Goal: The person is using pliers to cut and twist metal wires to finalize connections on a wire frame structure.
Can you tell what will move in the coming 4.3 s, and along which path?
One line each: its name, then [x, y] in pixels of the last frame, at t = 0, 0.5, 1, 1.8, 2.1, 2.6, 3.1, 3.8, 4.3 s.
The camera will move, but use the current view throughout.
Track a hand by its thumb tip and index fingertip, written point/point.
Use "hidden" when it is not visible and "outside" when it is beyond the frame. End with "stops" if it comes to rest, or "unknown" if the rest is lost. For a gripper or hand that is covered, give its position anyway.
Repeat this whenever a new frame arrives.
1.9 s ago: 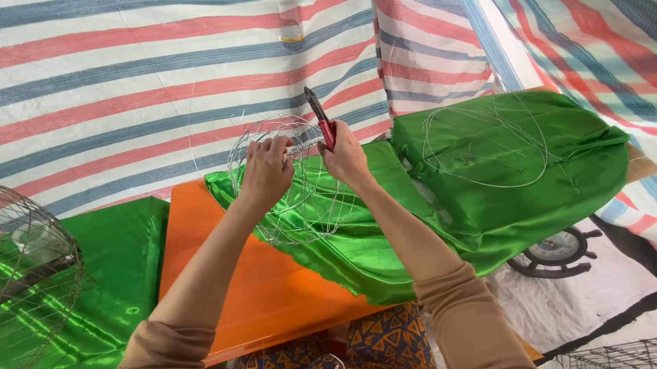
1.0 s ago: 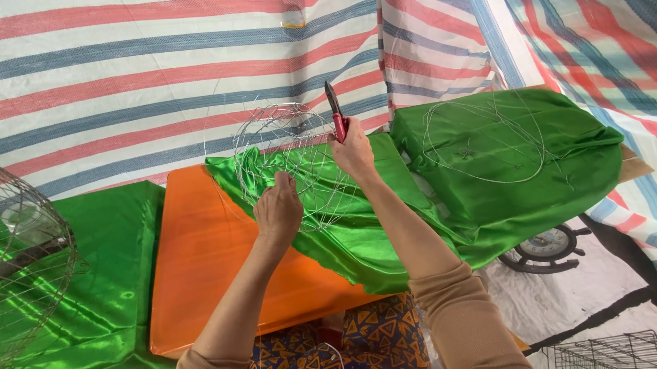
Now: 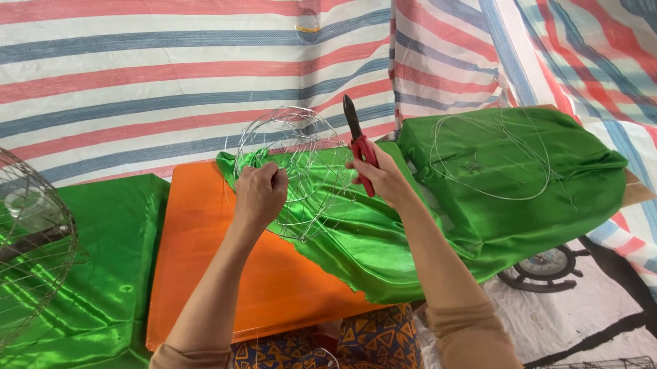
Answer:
red-handled pliers: [358, 141] [330, 188] [329, 187] [327, 187] [327, 185] [327, 186] [329, 184] [377, 195] [338, 212]
left hand: [280, 170]/[276, 190] [282, 169]/[278, 187] [283, 173]/[281, 190] [285, 175]/[283, 190] [288, 175]/[284, 191] [289, 176]/[286, 192] [291, 177]/[289, 193] [273, 194]/[273, 214] [273, 200]/[272, 218]
right hand: [352, 161]/[350, 146] [332, 198]/[320, 192] [334, 194]/[316, 188] [334, 193]/[317, 187] [330, 193]/[319, 185] [334, 186]/[318, 186] [321, 208]/[327, 189] [372, 208]/[372, 192] [337, 223]/[330, 212]

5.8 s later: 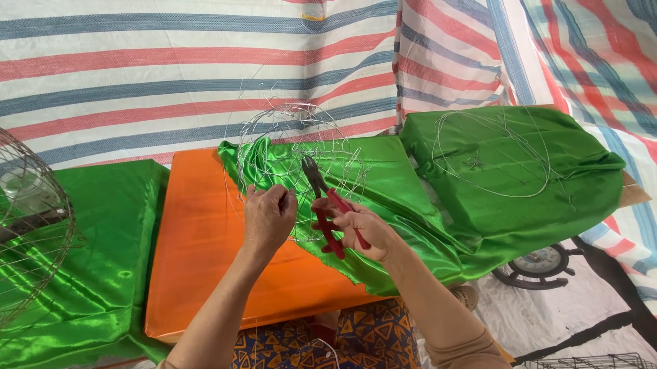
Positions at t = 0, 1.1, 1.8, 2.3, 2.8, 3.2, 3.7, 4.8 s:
red-handled pliers: [325, 200] [336, 196] [342, 191] [345, 192] [344, 193] [355, 204] [346, 138] [349, 104]
round wire frame: [299, 170] [300, 171] [302, 171] [304, 171] [306, 170] [305, 169] [308, 169] [314, 160]
left hand: [289, 192]/[290, 207] [293, 191]/[293, 206] [300, 193]/[299, 207] [301, 191]/[300, 208] [303, 190]/[303, 206] [303, 190]/[302, 206] [306, 194]/[303, 212] [315, 191]/[318, 177]
right hand: [332, 224]/[316, 203] [337, 219]/[326, 199] [343, 220]/[346, 201] [352, 219]/[355, 193] [352, 220]/[359, 188] [357, 233]/[345, 201] [344, 162]/[352, 131] [350, 138]/[358, 109]

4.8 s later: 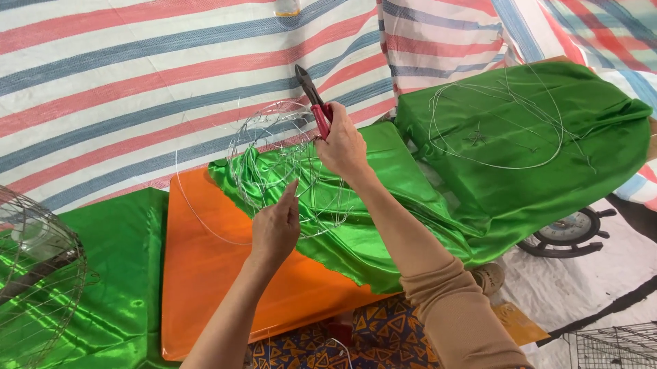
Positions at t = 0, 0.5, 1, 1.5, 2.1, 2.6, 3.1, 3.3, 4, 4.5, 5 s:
red-handled pliers: [315, 105] [328, 110] [324, 113] [318, 116] [313, 121] [316, 119] [317, 119] [319, 118] [336, 165] [330, 170] [324, 182]
left hand: [294, 200]/[297, 185] [289, 198]/[282, 196] [288, 159]/[289, 151] [294, 150]/[293, 146] [297, 140]/[295, 142] [303, 172]/[297, 162] [296, 167]/[300, 156] [296, 172]/[289, 147] [283, 148]/[291, 143] [285, 146]/[290, 146] [284, 147]/[289, 149]
right hand: [322, 140]/[325, 108] [324, 147]/[336, 117] [320, 148]/[334, 119] [316, 149]/[328, 122] [313, 149]/[323, 125] [317, 153]/[327, 124] [318, 154]/[327, 125] [318, 152]/[329, 124] [332, 190]/[328, 175] [330, 199]/[328, 175] [307, 193]/[313, 183]

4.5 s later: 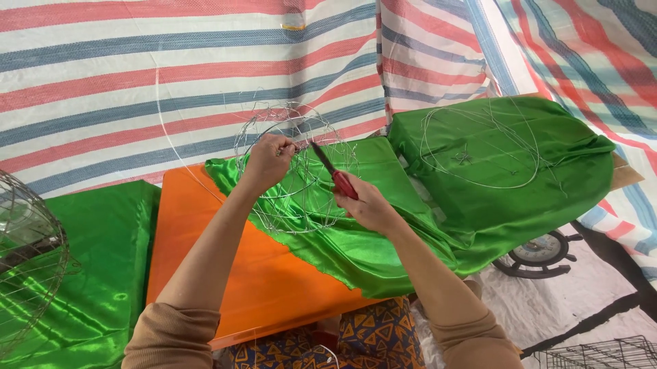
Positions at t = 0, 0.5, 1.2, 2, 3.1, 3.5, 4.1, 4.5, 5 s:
red-handled pliers: [335, 173] [328, 185] [311, 178] [318, 172] [330, 195] [330, 192] [329, 194] [321, 183] [331, 194]
left hand: [292, 148]/[297, 148] [291, 149]/[296, 151] [295, 149]/[302, 150] [305, 156]/[310, 154] [299, 157]/[304, 155] [301, 159]/[305, 156] [303, 157]/[308, 158] stops
right hand: [334, 200]/[332, 178] [311, 194]/[316, 185] [293, 192]/[300, 180] [309, 190]/[314, 172] [331, 184]/[310, 187] [333, 176]/[308, 188] [322, 187]/[315, 193] [315, 195]/[332, 172] [331, 188]/[316, 194]

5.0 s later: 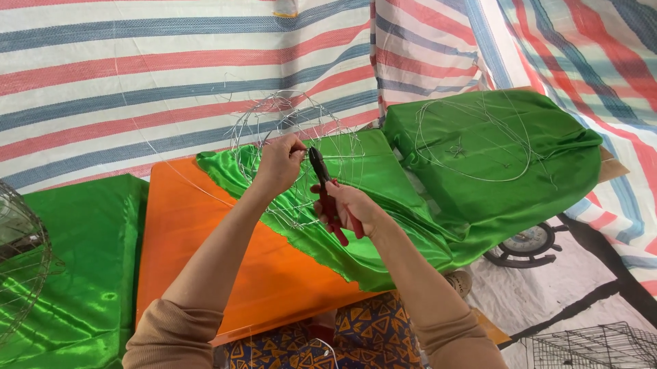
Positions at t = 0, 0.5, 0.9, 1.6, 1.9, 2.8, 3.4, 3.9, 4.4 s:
red-handled pliers: [328, 190] [326, 176] [329, 190] [333, 193] [334, 192] [334, 194] [341, 204] [357, 249] [357, 210]
right hand: [329, 184]/[314, 190] [320, 187]/[335, 170] [323, 212]/[322, 181] [341, 200]/[312, 183] [342, 200]/[311, 184] [338, 193]/[316, 182] [339, 208]/[328, 197] [361, 272]/[348, 241] [363, 218]/[351, 206]

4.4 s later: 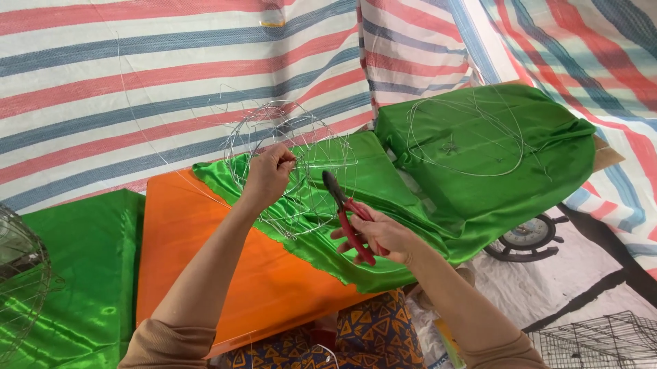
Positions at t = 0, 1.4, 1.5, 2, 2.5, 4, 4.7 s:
red-handled pliers: [346, 211] [327, 194] [327, 193] [325, 194] [320, 195] [320, 193] [336, 175]
left hand: [290, 163]/[294, 162] [291, 164]/[296, 162] [292, 164]/[296, 162] [292, 165]/[297, 163] [290, 162]/[295, 162] [295, 168]/[298, 171] [306, 162]/[306, 164]
right hand: [351, 218]/[340, 207] [340, 197]/[318, 198] [338, 198]/[318, 198] [335, 199]/[323, 199] [319, 209]/[322, 198] [320, 207]/[333, 183] [362, 175]/[356, 162]

